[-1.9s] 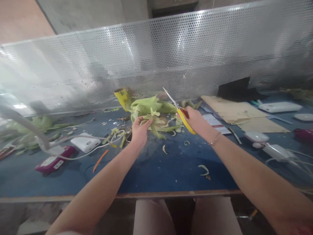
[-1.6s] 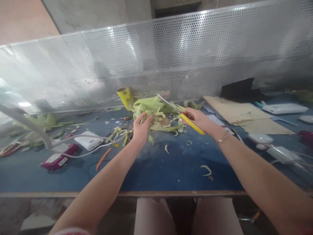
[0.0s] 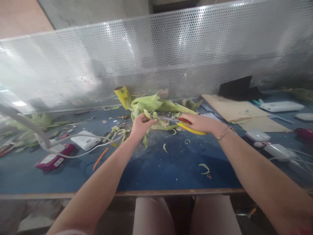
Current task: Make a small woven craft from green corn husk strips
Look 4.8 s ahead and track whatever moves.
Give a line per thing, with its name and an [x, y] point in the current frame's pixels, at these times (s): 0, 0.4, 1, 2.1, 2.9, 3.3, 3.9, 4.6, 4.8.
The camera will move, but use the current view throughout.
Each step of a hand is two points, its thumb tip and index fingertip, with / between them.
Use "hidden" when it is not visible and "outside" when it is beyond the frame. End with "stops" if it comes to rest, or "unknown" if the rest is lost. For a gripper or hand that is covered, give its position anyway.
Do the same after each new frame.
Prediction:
scissors with red and yellow handles: [180, 121] [179, 122] [179, 117] [176, 112] [171, 116] [173, 115] [179, 111] [177, 113] [177, 113]
woven green corn husk craft: [149, 118] [149, 118] [149, 118] [160, 124] [163, 128] [160, 127] [165, 127] [163, 126] [167, 129]
left hand: [157, 120]/[153, 116] [157, 120]/[154, 115] [157, 121]/[152, 116] [159, 120]/[154, 123] [164, 121]/[159, 126] [160, 119]/[157, 123] [171, 125]/[169, 124] [173, 134]/[170, 131] [170, 126]/[169, 126]

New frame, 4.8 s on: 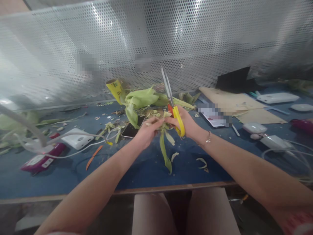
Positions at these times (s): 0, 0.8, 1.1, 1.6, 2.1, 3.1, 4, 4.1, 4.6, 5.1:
scissors with red and yellow handles: [173, 107] [180, 102] [183, 101] [178, 104] [179, 104] [178, 110] [171, 119] [171, 120] [175, 119] [169, 119]
woven green corn husk craft: [163, 125] [165, 123] [162, 119] [167, 124] [148, 114] [147, 119] [147, 117] [147, 118] [142, 112] [142, 112]
left hand: [166, 122]/[165, 122] [160, 116]/[159, 117] [165, 120]/[165, 123] [169, 126]/[168, 127] [149, 111]/[145, 113] [150, 115]/[147, 119] [149, 111]/[145, 117] [148, 110]/[145, 117] [144, 109]/[140, 112] [146, 110]/[142, 112]
right hand: [160, 119]/[170, 114] [165, 111]/[174, 110] [166, 111]/[177, 108] [165, 114]/[171, 113] [169, 104]/[175, 112] [176, 117]/[182, 114] [169, 125]/[175, 123] [169, 125]/[174, 123] [171, 127]/[175, 120] [167, 126]/[173, 122]

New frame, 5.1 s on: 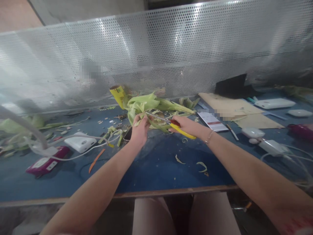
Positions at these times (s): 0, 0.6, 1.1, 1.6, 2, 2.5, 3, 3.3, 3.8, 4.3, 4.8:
scissors with red and yellow handles: [170, 123] [170, 122] [170, 122] [173, 120] [175, 119] [172, 123] [171, 124] [171, 124] [170, 125] [170, 118] [172, 118]
left hand: [148, 115]/[144, 116] [149, 115]/[145, 117] [150, 115]/[146, 116] [149, 114]/[146, 116] [148, 114]/[144, 116] [149, 117]/[143, 113] [150, 118]/[142, 114] [152, 118]/[144, 115] [150, 118]/[143, 116] [147, 117]/[143, 117] [141, 118]/[140, 120]
right hand: [168, 130]/[174, 126] [168, 130]/[175, 125] [168, 129]/[176, 125] [171, 125]/[178, 123] [173, 124]/[178, 121] [171, 123]/[180, 135] [170, 124]/[180, 137] [169, 123]/[179, 138] [169, 126]/[181, 139] [171, 124]/[175, 117] [174, 124]/[177, 118]

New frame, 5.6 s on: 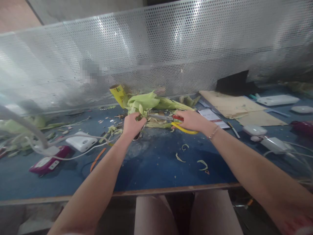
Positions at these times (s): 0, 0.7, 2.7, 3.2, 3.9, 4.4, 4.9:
scissors with red and yellow handles: [172, 120] [176, 124] [176, 133] [176, 133] [175, 134] [176, 126] [173, 124]
woven green corn husk craft: [141, 114] [145, 116] [149, 120] [147, 118] stops
left hand: [143, 119]/[141, 122] [146, 121]/[140, 124] [151, 120]/[149, 119] [150, 118]/[147, 117] [149, 114]/[150, 117] [147, 112]/[147, 117] [145, 114]/[144, 118]

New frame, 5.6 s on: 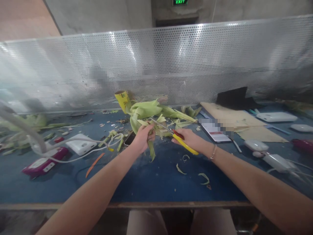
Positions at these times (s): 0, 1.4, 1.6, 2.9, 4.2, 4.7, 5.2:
scissors with red and yellow handles: [174, 134] [174, 134] [174, 134] [177, 132] [176, 138] [186, 148] [186, 148]
woven green corn husk craft: [151, 129] [152, 128] [152, 128] [150, 127] [157, 127] [167, 132] [170, 138]
left hand: [157, 124]/[151, 127] [157, 122]/[151, 126] [157, 123]/[152, 126] [158, 124]/[154, 129] [160, 128]/[159, 126] [170, 137]/[171, 138] [173, 143]/[171, 145]
right hand: [171, 141]/[178, 141] [170, 139]/[178, 141] [170, 139]/[178, 141] [176, 138]/[181, 137] [181, 138]/[185, 139] [173, 132]/[168, 129] [173, 135]/[167, 136]

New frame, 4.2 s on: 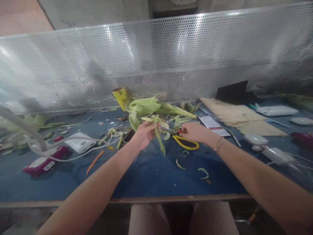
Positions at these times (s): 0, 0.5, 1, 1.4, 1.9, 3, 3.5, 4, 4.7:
scissors with red and yellow handles: [175, 134] [184, 143] [184, 143] [184, 143] [184, 143] [178, 137] [176, 130] [185, 117] [182, 119]
woven green corn husk craft: [156, 123] [166, 128] [169, 134] [166, 134] [165, 133] [160, 126] [158, 123] [164, 125] [168, 134]
left hand: [158, 125]/[158, 122] [169, 133]/[169, 134] [172, 139]/[170, 141] [170, 132]/[169, 134] [169, 131]/[167, 132] [161, 126]/[161, 124] [159, 125]/[155, 118] [165, 127]/[164, 124] [169, 133]/[168, 132]
right hand: [180, 134]/[184, 135] [172, 128]/[167, 125] [172, 131]/[166, 132] [170, 131]/[168, 132] [170, 133]/[167, 128] [184, 141]/[184, 138] [181, 134]/[184, 135] [169, 126]/[178, 126] [170, 129]/[177, 126]

